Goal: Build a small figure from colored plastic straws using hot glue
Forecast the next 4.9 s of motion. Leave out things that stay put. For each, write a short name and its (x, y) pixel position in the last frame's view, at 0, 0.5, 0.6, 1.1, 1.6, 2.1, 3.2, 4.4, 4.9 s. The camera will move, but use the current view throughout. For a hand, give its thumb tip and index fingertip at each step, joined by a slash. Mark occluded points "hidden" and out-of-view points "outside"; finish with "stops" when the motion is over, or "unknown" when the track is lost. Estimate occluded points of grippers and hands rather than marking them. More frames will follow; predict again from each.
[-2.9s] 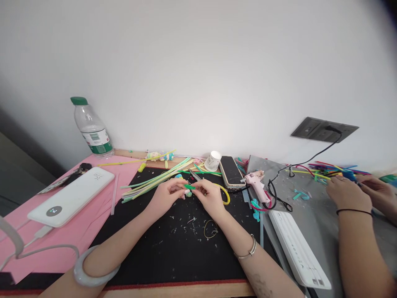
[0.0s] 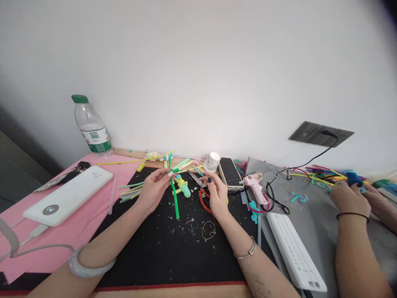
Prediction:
small folded green pipe-cleaner piece: (175, 171) (194, 202) (195, 205) (186, 182) (183, 180) (186, 181) (188, 184) stops
long dark green pipe cleaner: (174, 190) (182, 219) (183, 221) (200, 213) (209, 214) (207, 215) (210, 216) (206, 218) (206, 218)
left hand: (172, 174)/(170, 171) (192, 202)/(190, 200) (192, 204)/(191, 203) (184, 184)/(183, 181) (181, 181)/(179, 181) (183, 185)/(182, 185) (188, 188)/(186, 186) (187, 188)/(186, 189) (184, 185)/(185, 185)
right hand: (210, 180)/(204, 174) (192, 188)/(193, 189) (193, 188)/(196, 189) (202, 181)/(204, 179) (195, 183)/(196, 186) (193, 184)/(195, 185) (194, 185)/(193, 184) (189, 189)/(193, 189) (190, 192)/(192, 190)

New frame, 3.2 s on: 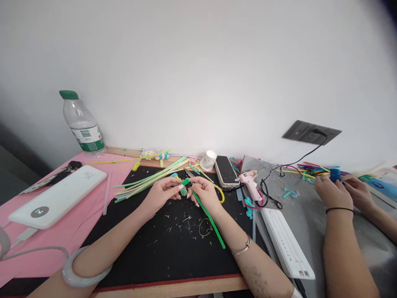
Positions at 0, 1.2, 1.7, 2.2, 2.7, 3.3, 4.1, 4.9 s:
long dark green pipe cleaner: (207, 214) (203, 215) (203, 215) (203, 216) (200, 218) (205, 205) (194, 198) (194, 198)
right hand: (191, 184)/(189, 183) (186, 187)/(190, 188) (187, 190)/(188, 188) (186, 191)/(188, 190) (186, 191)/(188, 192) (198, 178)/(199, 180) (249, 187)/(255, 181) unknown

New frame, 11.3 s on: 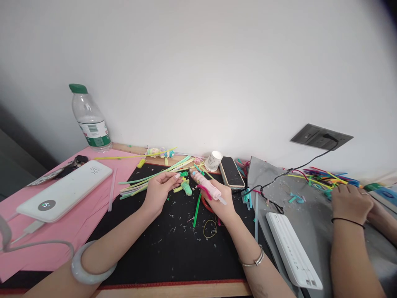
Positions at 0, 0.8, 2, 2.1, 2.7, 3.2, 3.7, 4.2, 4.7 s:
long dark green pipe cleaner: (199, 199) (199, 199) (199, 199) (199, 199) (199, 199) (199, 199) (199, 199) (199, 199) (205, 178)
pink hot glue gun: (207, 185) (203, 185) (200, 192) (201, 190) (204, 186) (225, 175) (256, 174) (257, 183) (257, 183)
right hand: (201, 189)/(204, 191) (200, 190)/(203, 191) (198, 196)/(199, 195) (199, 195)/(200, 195) (201, 190)/(203, 191) (222, 178)/(222, 178) (255, 182)/(260, 181) (229, 176)/(226, 171) (208, 187)/(206, 176)

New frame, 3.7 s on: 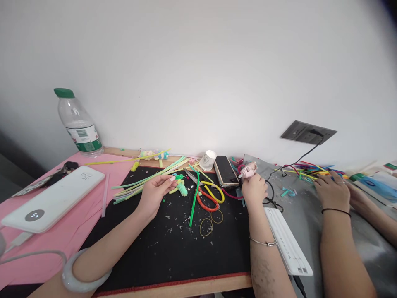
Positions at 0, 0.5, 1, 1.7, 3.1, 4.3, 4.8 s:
small folded green pipe-cleaner piece: (179, 177) (179, 177) (180, 177) (181, 176) (181, 175) (188, 183) (189, 185)
long dark green pipe cleaner: (195, 197) (195, 197) (196, 178) (203, 196) (201, 206) (206, 215) (211, 216)
pink hot glue gun: (249, 171) (248, 180) stops
left hand: (176, 178)/(174, 178) (176, 178)/(175, 178) (177, 179)/(175, 178) (177, 179)/(178, 178) (178, 179)/(177, 177) (185, 187)/(185, 184) (187, 189)/(187, 185)
right hand: (248, 179)/(253, 177) (222, 174)/(220, 170) (203, 186)/(200, 176) (198, 182)/(194, 185) (191, 188)/(189, 197) (193, 185)/(191, 193) (195, 188)/(194, 196)

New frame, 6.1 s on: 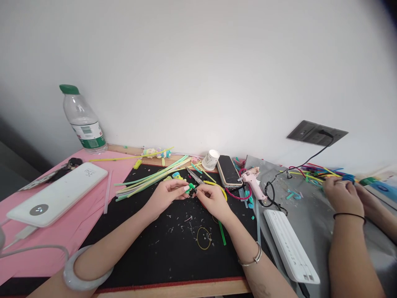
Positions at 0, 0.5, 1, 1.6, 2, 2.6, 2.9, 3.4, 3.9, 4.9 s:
small folded green pipe-cleaner piece: (190, 188) (187, 191) (187, 191) (187, 191) (187, 194) (188, 202) (188, 207) (189, 211) (189, 201) (190, 211)
long dark green pipe cleaner: (220, 223) (220, 223) (220, 221) (218, 213) (216, 211) (214, 216) (210, 211) (192, 199) (197, 187) (181, 174)
left hand: (191, 188)/(190, 185) (191, 188)/(190, 189) (189, 186)/(188, 189) (190, 187)/(189, 191) (189, 189)/(189, 194) (191, 197)/(189, 202) (192, 202)/(189, 207) (194, 209)/(191, 214) (192, 197)/(189, 202) (198, 209)/(192, 207)
right hand: (197, 192)/(195, 200) (196, 193)/(195, 202) (194, 192)/(194, 199) (196, 193)/(193, 199) (196, 196)/(195, 201) (195, 198)/(193, 202) (194, 202)/(193, 200) (194, 200)/(190, 195) (201, 186)/(206, 189) (189, 202)/(193, 201)

